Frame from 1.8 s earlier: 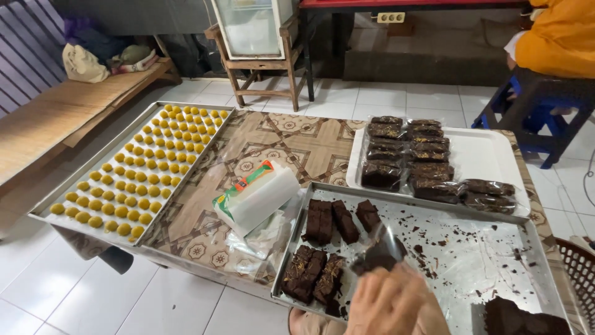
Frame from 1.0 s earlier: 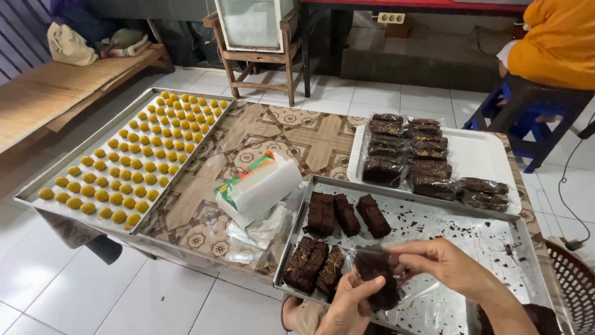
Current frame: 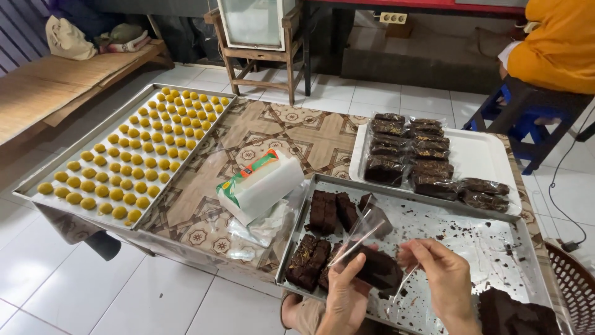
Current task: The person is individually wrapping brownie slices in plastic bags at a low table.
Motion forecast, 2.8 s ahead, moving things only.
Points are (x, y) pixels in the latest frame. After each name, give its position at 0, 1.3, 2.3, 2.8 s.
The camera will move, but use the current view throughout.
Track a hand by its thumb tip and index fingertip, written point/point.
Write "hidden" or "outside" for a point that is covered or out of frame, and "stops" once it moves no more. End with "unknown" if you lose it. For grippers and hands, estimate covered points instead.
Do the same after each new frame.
brownie slice in open clear bag: (372, 267) (393, 277) (399, 288) (402, 298)
left hand: (364, 259)/(365, 244) (364, 242)/(372, 250) (376, 251)/(383, 257) (386, 261)/(393, 268)
right hand: (413, 250)/(406, 245) (447, 242)/(421, 241) (412, 262)/(412, 251) (429, 265)/(409, 256)

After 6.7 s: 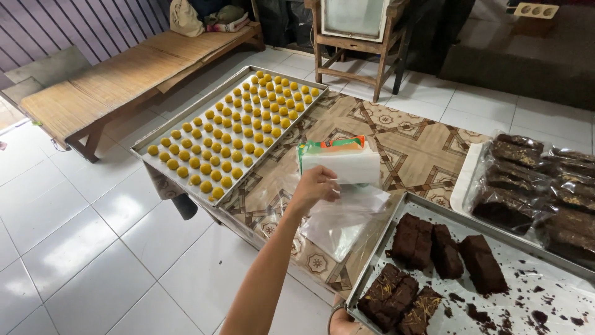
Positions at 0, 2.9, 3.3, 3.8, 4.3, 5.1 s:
green and orange tissue pack: (338, 161) (346, 183) stops
crumpled white tissue: hidden (289, 200) (298, 219) stops
left hand: (335, 186)/(335, 177) (329, 217)/(317, 199) outside outside outside outside/(479, 319)

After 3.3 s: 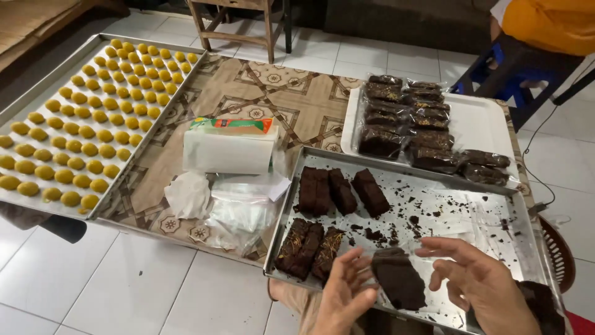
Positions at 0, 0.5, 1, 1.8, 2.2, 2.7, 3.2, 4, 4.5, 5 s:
brownie slice in open clear bag: (398, 278) (371, 281) (386, 275) (359, 253) (367, 257) (382, 262) (381, 274) (382, 275) (381, 276) (377, 273)
sealed wrapped brownie slice: (432, 160) (432, 160) (432, 160) (421, 157) (420, 152) (420, 249) (402, 258) (401, 264) stops
left hand: (374, 295)/(363, 251) (369, 279)/(370, 261) (385, 280)/(382, 261) (363, 257)/(368, 235) (361, 265)/(364, 237) (363, 254)/(375, 243) (354, 244)/(387, 246) (377, 260)/(383, 238) (385, 271)/(380, 237) (404, 293)/(381, 230)
right hand: (441, 265)/(427, 242) (469, 255)/(457, 250) (441, 265)/(444, 276) (424, 169)/(430, 144) (429, 167)/(431, 153) (427, 249)/(409, 225) (409, 262)/(397, 241) (405, 270)/(395, 246) stops

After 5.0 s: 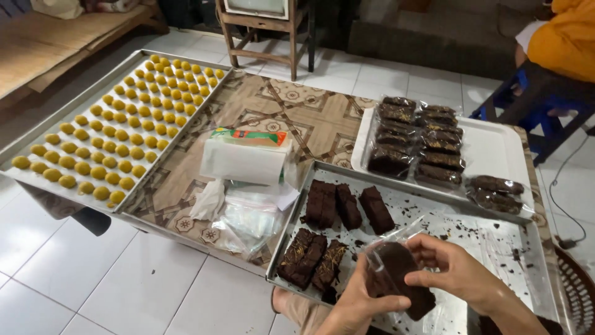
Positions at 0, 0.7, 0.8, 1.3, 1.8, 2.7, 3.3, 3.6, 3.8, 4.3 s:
brownie slice in open clear bag: (377, 282) (374, 268) (374, 265) (366, 264) (378, 210) (406, 260) (404, 292) (409, 297) (413, 307) (411, 313)
sealed wrapped brownie slice: (405, 278) (467, 177) (460, 172) (463, 160) (440, 176) (445, 180) stops
left hand: (402, 304)/(386, 242) (371, 269)/(373, 245) (370, 265)/(374, 243) (356, 260)/(359, 238) (363, 195)/(378, 190) (390, 248)/(388, 219) (407, 255)/(410, 248) (403, 254)/(406, 259) (413, 262)/(418, 256) (413, 277)/(419, 270)
right hand: (409, 282)/(399, 258) (470, 189)/(474, 163) (458, 180)/(464, 156) (461, 165)/(466, 147) (442, 184)/(439, 169) (438, 215)/(427, 219) (412, 249)/(428, 264) (428, 257)/(432, 252) (422, 269)/(423, 253) (434, 256)/(431, 258)

